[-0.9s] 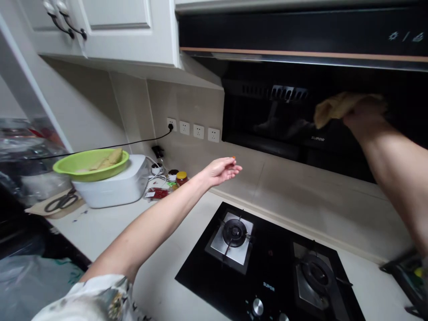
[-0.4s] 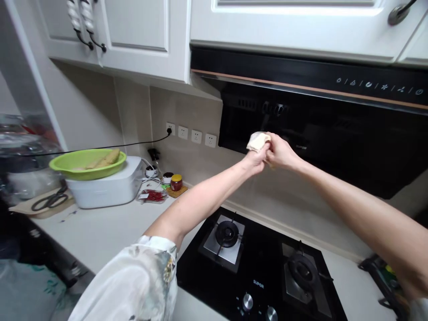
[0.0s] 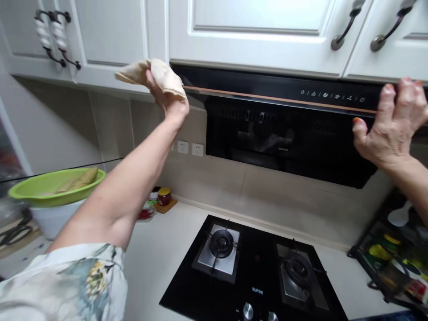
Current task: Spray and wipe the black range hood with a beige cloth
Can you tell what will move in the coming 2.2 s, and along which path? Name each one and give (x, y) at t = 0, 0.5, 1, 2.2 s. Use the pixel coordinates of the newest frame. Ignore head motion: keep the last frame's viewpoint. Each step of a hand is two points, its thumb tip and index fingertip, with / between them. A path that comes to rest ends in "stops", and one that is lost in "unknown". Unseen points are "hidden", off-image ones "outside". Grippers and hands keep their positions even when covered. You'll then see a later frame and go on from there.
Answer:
beige cloth: (264, 130) (301, 99) outside (391, 104)
right hand: (355, 124)/(384, 84) (363, 130)/(414, 96) (418, 161)/outside outside

